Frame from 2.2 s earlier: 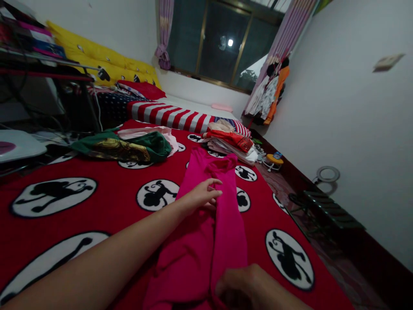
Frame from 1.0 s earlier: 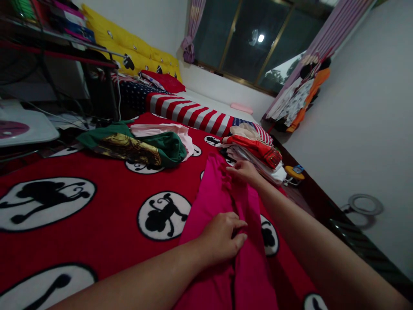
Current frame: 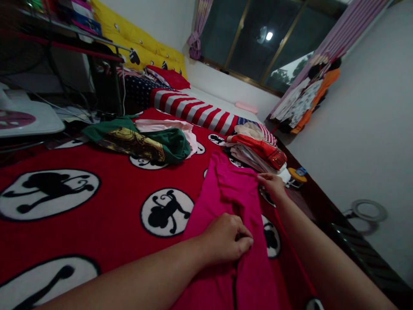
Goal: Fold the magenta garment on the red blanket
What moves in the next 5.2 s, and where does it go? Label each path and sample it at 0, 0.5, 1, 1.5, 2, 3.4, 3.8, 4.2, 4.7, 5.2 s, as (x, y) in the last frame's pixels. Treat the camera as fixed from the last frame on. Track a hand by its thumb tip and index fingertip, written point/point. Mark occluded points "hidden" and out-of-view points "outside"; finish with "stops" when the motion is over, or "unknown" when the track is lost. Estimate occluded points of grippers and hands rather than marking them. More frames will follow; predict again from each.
magenta garment: (229, 234) (231, 230) (229, 230) (227, 234) (219, 276) hidden (235, 232) (234, 235) (234, 258) (228, 261)
left hand: (248, 241)/(255, 249) (242, 243)/(248, 251) (245, 241)/(251, 248) (245, 218)/(251, 217) (235, 202)/(238, 199) unknown

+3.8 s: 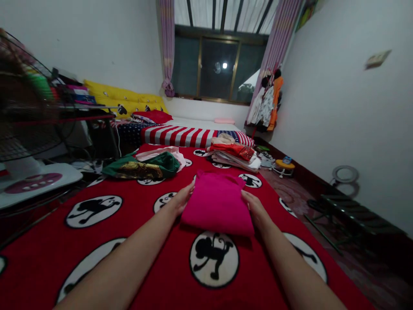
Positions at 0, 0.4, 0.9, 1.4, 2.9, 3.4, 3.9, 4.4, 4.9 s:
magenta garment: (217, 202) (217, 204) (218, 215) (216, 219) (218, 216) (217, 213) (223, 211) (219, 206) (217, 207)
left hand: (202, 173)/(205, 185) (205, 193)/(204, 192) (203, 202)/(199, 206) (204, 197)/(211, 190) (207, 193)/(212, 188) (196, 193)/(197, 181) (215, 197)/(217, 195) (242, 227)/(245, 213) (243, 241)/(244, 244)
right hand: (236, 187)/(235, 189) (234, 199)/(236, 190) (239, 205)/(243, 212) (215, 184)/(215, 170) (238, 174)/(238, 165) (238, 195)/(247, 200) unknown

